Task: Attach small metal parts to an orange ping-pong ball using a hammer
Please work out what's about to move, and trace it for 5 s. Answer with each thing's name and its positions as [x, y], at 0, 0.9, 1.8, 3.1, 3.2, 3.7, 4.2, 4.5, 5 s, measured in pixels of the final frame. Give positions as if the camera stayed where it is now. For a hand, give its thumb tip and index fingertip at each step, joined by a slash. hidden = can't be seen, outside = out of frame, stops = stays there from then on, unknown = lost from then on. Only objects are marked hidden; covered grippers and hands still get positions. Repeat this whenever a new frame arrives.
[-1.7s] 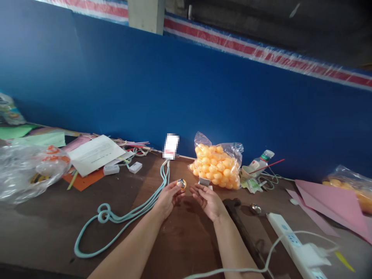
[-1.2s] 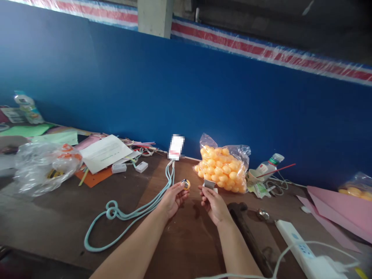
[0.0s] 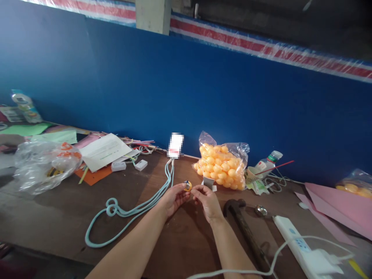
left hand: [186, 185]/[188, 186] [189, 187]/[190, 186] [189, 187]/[191, 186] [190, 188]/[194, 188] [191, 188]/[193, 188] [191, 189]/[194, 188] [192, 190]/[196, 190] stops

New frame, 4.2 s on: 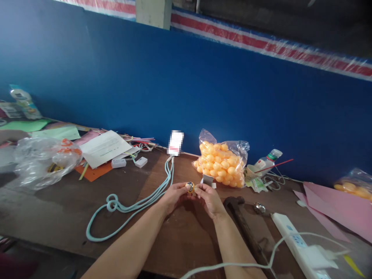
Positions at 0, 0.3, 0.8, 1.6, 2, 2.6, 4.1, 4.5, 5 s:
right hand: [196, 187]/[197, 189] [196, 188]/[197, 189] [197, 188]/[197, 190] [195, 191]/[196, 191] [195, 191]/[197, 191] [196, 190]/[198, 191] [200, 183]/[196, 187] [195, 187]/[196, 187] [203, 182]/[203, 184]

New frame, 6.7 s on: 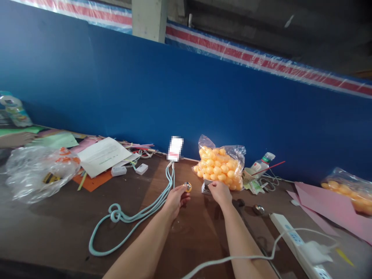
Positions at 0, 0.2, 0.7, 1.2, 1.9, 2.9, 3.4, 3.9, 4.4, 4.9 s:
right hand: [211, 185]/[210, 188] [211, 183]/[211, 188] [211, 185]/[211, 188] [203, 189]/[207, 191] [203, 188]/[202, 185] [202, 188]/[202, 186] [202, 191]/[201, 186] [202, 189]/[201, 185] [198, 190]/[197, 190] [197, 190]/[196, 190]

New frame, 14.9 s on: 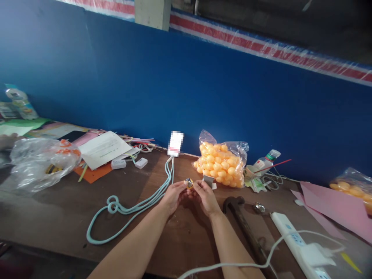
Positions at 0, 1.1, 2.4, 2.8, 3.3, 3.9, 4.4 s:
claw hammer: [244, 226] [244, 226] [206, 217] [205, 218] [205, 217] [209, 217] [207, 219]
right hand: [195, 184]/[195, 185] [231, 199]/[233, 197] [208, 215]/[203, 217] [207, 218]/[205, 224] [207, 220]/[206, 228] [211, 221]/[209, 228] [210, 223]/[208, 231]

